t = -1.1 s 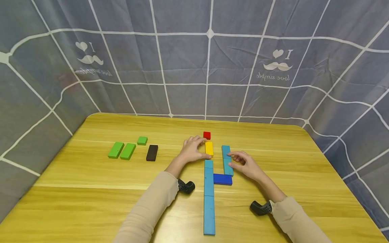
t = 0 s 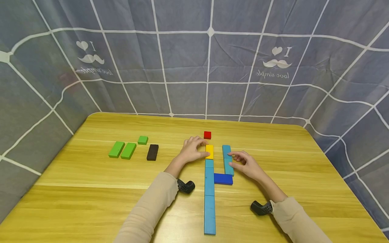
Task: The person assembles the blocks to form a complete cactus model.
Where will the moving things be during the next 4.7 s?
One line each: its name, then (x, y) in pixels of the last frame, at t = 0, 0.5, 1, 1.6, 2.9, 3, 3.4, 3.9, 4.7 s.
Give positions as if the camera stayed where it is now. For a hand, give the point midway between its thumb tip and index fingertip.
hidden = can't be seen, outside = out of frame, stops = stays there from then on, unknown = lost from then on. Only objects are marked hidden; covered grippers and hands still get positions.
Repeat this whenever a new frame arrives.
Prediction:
black rectangular block: (153, 153) (153, 153) (153, 153) hidden (163, 148) (170, 147) (195, 145) (208, 142) (211, 138)
left hand: (207, 150) (207, 150) (207, 148) (172, 146) (161, 148) (167, 147) (192, 145) (205, 142) (208, 138)

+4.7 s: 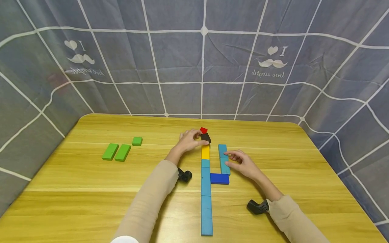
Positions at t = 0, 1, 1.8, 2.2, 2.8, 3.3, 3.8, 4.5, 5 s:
left hand: (203, 139) (202, 137) (201, 135) (202, 136) (202, 136) (199, 130) (199, 125) (201, 128) (201, 129)

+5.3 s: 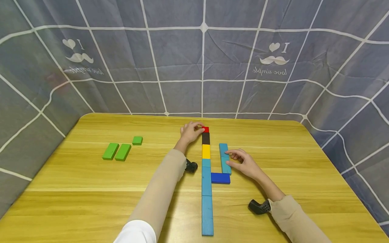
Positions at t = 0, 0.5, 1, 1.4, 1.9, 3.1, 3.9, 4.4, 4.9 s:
green rectangular block: (111, 151) (111, 151) (111, 151) (111, 151) (111, 151) (111, 151) (110, 151) (102, 146) (142, 142)
left hand: (202, 128) (203, 128) (201, 125) (189, 123) (155, 139) (104, 157) (101, 156) (96, 153) (133, 149)

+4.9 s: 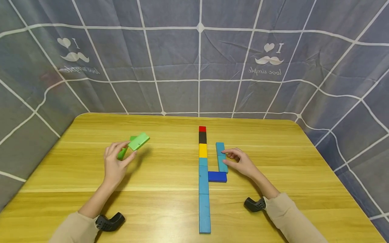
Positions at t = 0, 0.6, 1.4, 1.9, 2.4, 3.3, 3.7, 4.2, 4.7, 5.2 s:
green rectangular block: (139, 141) (182, 154) (190, 157) stops
green rectangular block: (122, 153) (122, 153) (122, 153) (122, 153) (122, 153) (122, 153) (122, 153) (122, 153) (121, 152) (132, 144)
left hand: (130, 149) (173, 156) (182, 158) (182, 157) (183, 157) (150, 143) (117, 145) (117, 151) (117, 152) (128, 145)

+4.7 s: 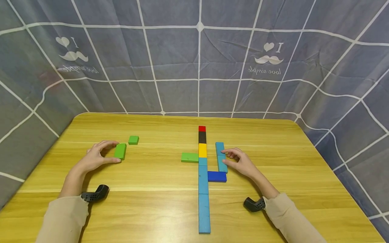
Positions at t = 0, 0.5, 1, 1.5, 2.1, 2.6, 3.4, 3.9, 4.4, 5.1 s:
green rectangular block: (120, 151) (131, 144) (169, 141) (182, 141) (185, 143) stops
left hand: (116, 152) (127, 145) (166, 141) (181, 142) (181, 140) (181, 142) (181, 143) (170, 135) (136, 136) (129, 140)

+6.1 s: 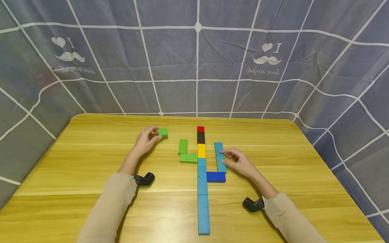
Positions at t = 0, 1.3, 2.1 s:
small green square block: (163, 133) (184, 134) (184, 136)
left hand: (158, 132) (180, 132) (180, 134)

